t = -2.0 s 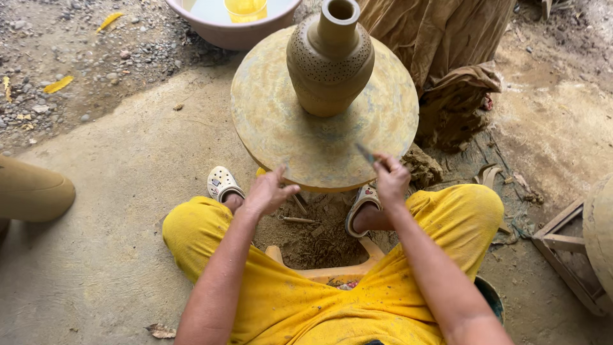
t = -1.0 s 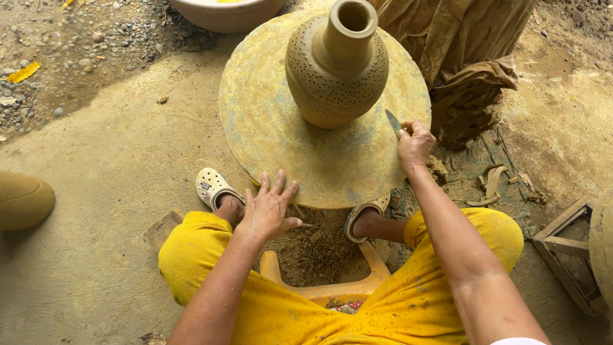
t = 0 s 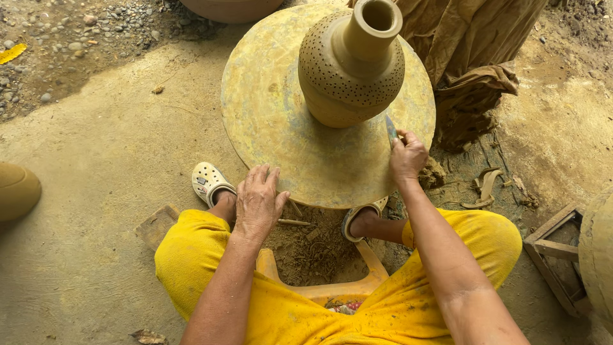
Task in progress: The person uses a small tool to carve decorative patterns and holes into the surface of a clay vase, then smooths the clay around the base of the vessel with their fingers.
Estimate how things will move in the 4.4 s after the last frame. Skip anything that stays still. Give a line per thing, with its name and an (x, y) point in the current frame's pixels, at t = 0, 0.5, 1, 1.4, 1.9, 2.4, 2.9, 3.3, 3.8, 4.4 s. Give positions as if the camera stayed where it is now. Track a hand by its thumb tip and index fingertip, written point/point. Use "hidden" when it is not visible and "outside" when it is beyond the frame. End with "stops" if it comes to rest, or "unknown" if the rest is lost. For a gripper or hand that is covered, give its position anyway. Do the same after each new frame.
small carving knife: (392, 132) (381, 138) (412, 141) (420, 122) (412, 126) (380, 148) (337, 157) (344, 150) (384, 140) (345, 182)
left hand: (287, 193)/(276, 166) (289, 198)/(278, 169) (294, 200)/(283, 174) (284, 198)/(270, 163) (285, 190)/(268, 159) (298, 198)/(279, 183) (285, 185)/(276, 167) (285, 188)/(275, 169) (279, 190)/(268, 166) (278, 187)/(264, 161)
right hand: (396, 137)/(391, 132) (390, 138)/(385, 138) (413, 136)/(414, 145) (424, 124)/(418, 121) (419, 129)/(416, 127) (383, 147)/(381, 151) (360, 154)/(354, 150) (361, 149)/(357, 145) (390, 144)/(387, 146) (359, 179)/(354, 180)

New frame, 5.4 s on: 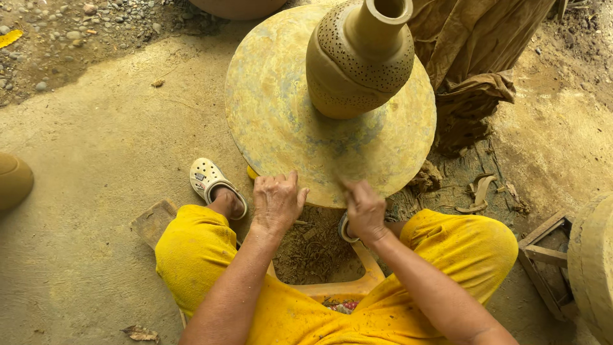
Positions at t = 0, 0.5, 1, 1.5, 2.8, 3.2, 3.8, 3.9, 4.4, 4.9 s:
small carving knife: (341, 181) (309, 196) (346, 154) (353, 151) (331, 159) (344, 163) (377, 157) (373, 159) (360, 162) (407, 147)
clay vase with dotted pattern: (360, 58) (352, 60) (354, 62) (354, 63) (352, 68) (351, 67) (355, 69) stops
left hand: (306, 190)/(291, 180) (283, 181)/(270, 160) (284, 184)/(271, 162) (278, 186)/(265, 159) (284, 181)/(271, 161) (279, 181)/(268, 161) (308, 196)/(298, 187) (297, 185)/(289, 172) (299, 198)/(286, 188) (278, 184)/(267, 159)
right hand: (351, 190)/(348, 190) (325, 197)/(319, 194) (357, 160)/(353, 156) (361, 159)/(358, 158) (350, 158)/(344, 155) (351, 166)/(348, 166) (384, 165)/(380, 161) (378, 165)/(375, 162) (368, 166)/(362, 164) (416, 156)/(416, 156)

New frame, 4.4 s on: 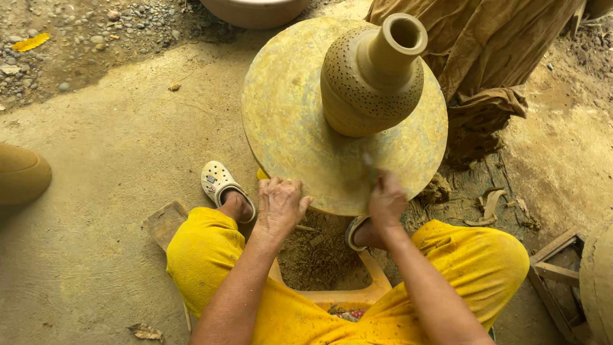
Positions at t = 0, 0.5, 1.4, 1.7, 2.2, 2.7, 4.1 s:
small carving knife: (371, 168) (417, 154) (315, 211) (366, 178) (395, 140) (370, 149) (381, 151)
left hand: (309, 201)/(297, 191) (289, 187)/(279, 162) (302, 195)/(287, 183) (296, 187)/(286, 167) (292, 188)/(281, 166) (292, 190)/(281, 168) (300, 191)/(290, 175)
right hand: (378, 172)/(373, 170) (426, 163)/(426, 163) (342, 217)/(328, 212) (375, 186)/(372, 179) (402, 141)/(397, 135) (386, 155)/(382, 147) (380, 156)/(377, 151)

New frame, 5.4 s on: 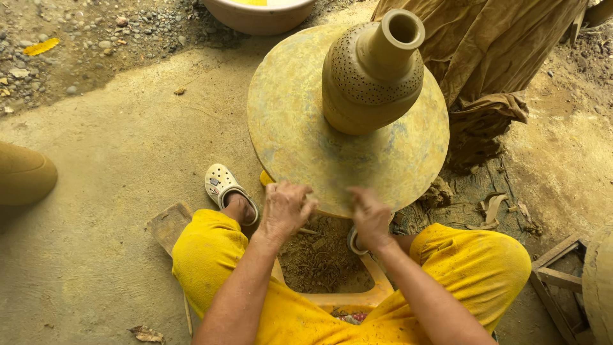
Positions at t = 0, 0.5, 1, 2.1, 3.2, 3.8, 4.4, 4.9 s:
small carving knife: (345, 194) (361, 177) (388, 148) (348, 169) (389, 171) (388, 175) (382, 157) (357, 149)
round pottery wheel: (348, 120) (346, 118) (346, 116) (343, 116) (343, 119) (339, 124) (315, 128) (317, 124)
clay vase with dotted pattern: (373, 77) (370, 78) (373, 80) (376, 83) (381, 82) (378, 81) (351, 85) (351, 79)
left hand: (313, 198)/(310, 191) (289, 176)/(283, 164) (291, 177)/(284, 165) (297, 182)/(287, 167) (304, 201)/(289, 187) (297, 190)/(286, 169) (279, 180)/(266, 161) (288, 183)/(276, 163)
right hand: (360, 198)/(352, 192) (366, 181)/(360, 188) (393, 155)/(390, 151) (357, 172)/(355, 168) (393, 178)/(392, 177) (392, 179)/(392, 176) (381, 157)/(380, 150) (363, 162)/(359, 153)

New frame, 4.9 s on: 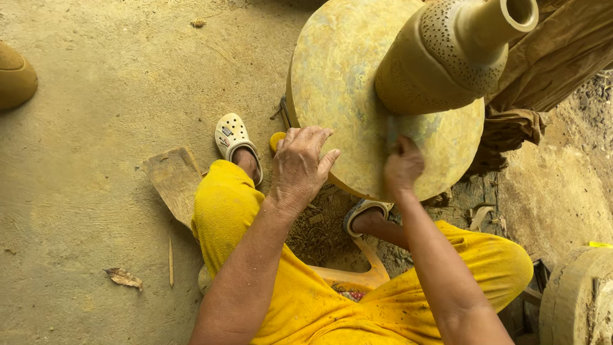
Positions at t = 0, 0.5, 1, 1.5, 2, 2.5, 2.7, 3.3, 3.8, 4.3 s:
small carving knife: (393, 135) (358, 163) (376, 169) (419, 151) (361, 158) (356, 164) (389, 170) (387, 184) (352, 192) (343, 179)
round pottery wheel: (386, 98) (399, 101) (399, 100) (402, 101) (401, 100) (403, 98) (400, 97) (403, 96) (403, 97) (402, 101)
clay vase with dotted pattern: (443, 56) (450, 57) (444, 59) (444, 64) (443, 63) (448, 65) (446, 63) (448, 67) stops
left hand: (335, 154)/(328, 130) (333, 156)/(325, 135) (328, 161)/(319, 134) (335, 183)/(321, 147) (334, 174)/(318, 161) (338, 165)/(329, 142) (326, 167)/(318, 140) (352, 187)/(342, 174) (347, 174)/(338, 150) (331, 162)/(326, 139)
right hand: (396, 150)/(394, 139) (364, 172)/(358, 160) (391, 181)/(382, 177) (424, 154)/(419, 156) (376, 165)/(368, 162) (368, 176)/(361, 171) (398, 174)/(394, 176) (403, 190)/(397, 185) (369, 205)/(365, 197) (362, 192)/(355, 184)

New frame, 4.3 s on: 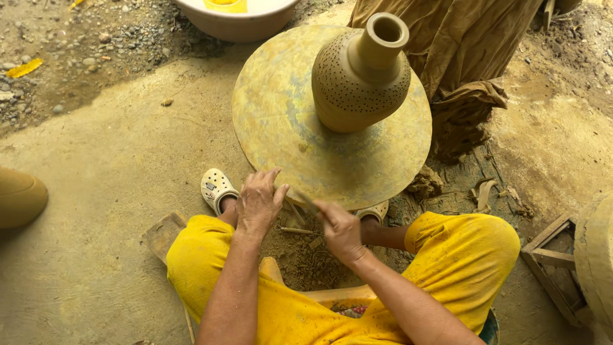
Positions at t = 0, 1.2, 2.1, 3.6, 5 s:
small carving knife: (305, 199) (386, 165) (375, 172) (393, 170) (373, 179)
left hand: (286, 187)/(276, 169) (300, 185)/(287, 165) (309, 199)/(293, 179) (309, 206)/(292, 170) (299, 189)/(293, 171)
right hand: (326, 206)/(318, 201) (387, 171)/(388, 162) (387, 180)/(381, 172) (398, 175)/(399, 170) (383, 189)/(379, 183)

